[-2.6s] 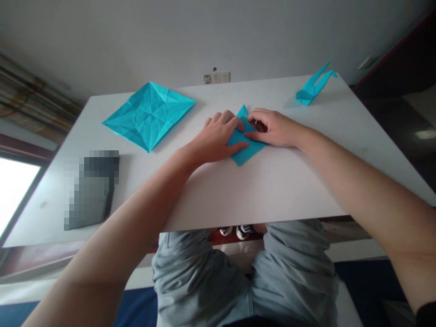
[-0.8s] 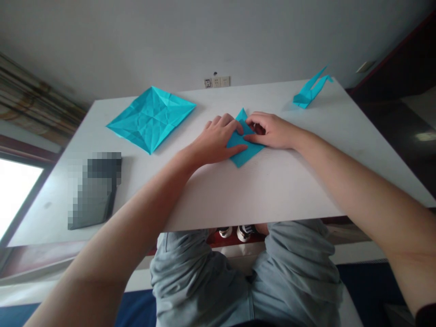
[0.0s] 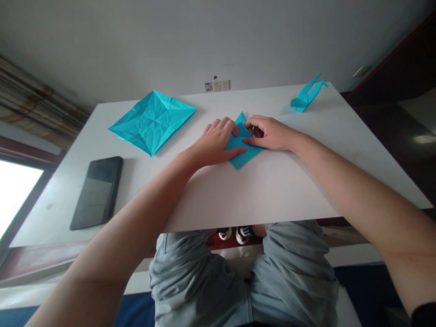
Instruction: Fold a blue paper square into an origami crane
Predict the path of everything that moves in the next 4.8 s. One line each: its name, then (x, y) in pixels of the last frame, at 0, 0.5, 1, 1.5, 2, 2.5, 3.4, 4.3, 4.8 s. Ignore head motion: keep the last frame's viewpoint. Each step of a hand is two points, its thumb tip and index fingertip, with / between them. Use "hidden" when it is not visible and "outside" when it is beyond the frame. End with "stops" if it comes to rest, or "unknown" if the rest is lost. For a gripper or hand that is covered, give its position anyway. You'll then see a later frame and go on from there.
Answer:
partly folded blue origami paper: (240, 144) (241, 144) (239, 146) (239, 146) (238, 141) (238, 142) (222, 109) (233, 132) (230, 139)
left hand: (241, 150)/(237, 136) (238, 150)/(237, 127) (233, 142)/(232, 132) (233, 139)/(229, 134) (229, 137)/(227, 135) (232, 140)/(229, 136) (218, 98)/(216, 111) (237, 131)/(225, 121) (228, 136)/(228, 131)
right hand: (243, 144)/(251, 136) (242, 145)/(249, 136) (241, 147)/(245, 135) (243, 144)/(248, 137) (246, 141)/(246, 133) (246, 134)/(245, 127) (253, 110)/(244, 124) (245, 139)/(242, 119) (243, 143)/(241, 135)

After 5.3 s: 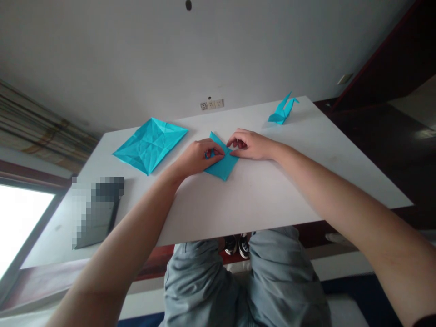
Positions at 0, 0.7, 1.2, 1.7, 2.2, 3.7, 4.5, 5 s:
left hand: (224, 157)/(223, 157) (225, 165)/(223, 152) (215, 152)/(214, 138) (216, 151)/(215, 148) stops

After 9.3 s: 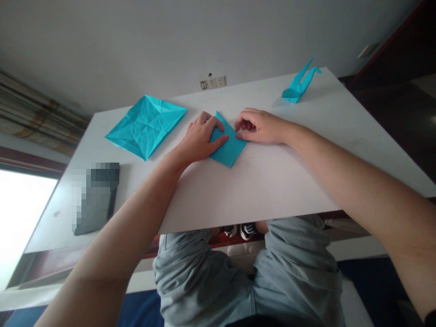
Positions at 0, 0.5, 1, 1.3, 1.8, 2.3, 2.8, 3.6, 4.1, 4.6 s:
left hand: (224, 138)/(222, 130) (224, 138)/(223, 130) (224, 138)/(223, 131) (224, 138)/(223, 131) (224, 138)/(223, 131) (224, 139)/(224, 131) (225, 140)/(224, 131) (225, 140)/(224, 131) (232, 162)/(227, 131) (230, 170)/(232, 132)

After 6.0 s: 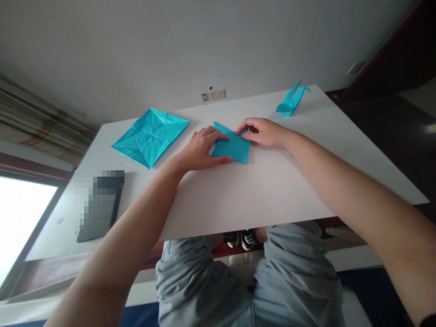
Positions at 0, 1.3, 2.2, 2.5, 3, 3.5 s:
partly folded blue origami paper: (232, 145) (224, 141) (222, 151) (226, 153) stops
left hand: (233, 161)/(230, 142) (224, 135)/(217, 130) (221, 146)/(222, 142) (222, 152)/(228, 142) (233, 151)/(228, 148) (229, 159)/(232, 149)
right hand: (239, 139)/(237, 136) (242, 135)/(237, 122) (237, 146)/(228, 130) (231, 152)/(227, 135) (244, 155)/(236, 153) (239, 155)/(235, 151)

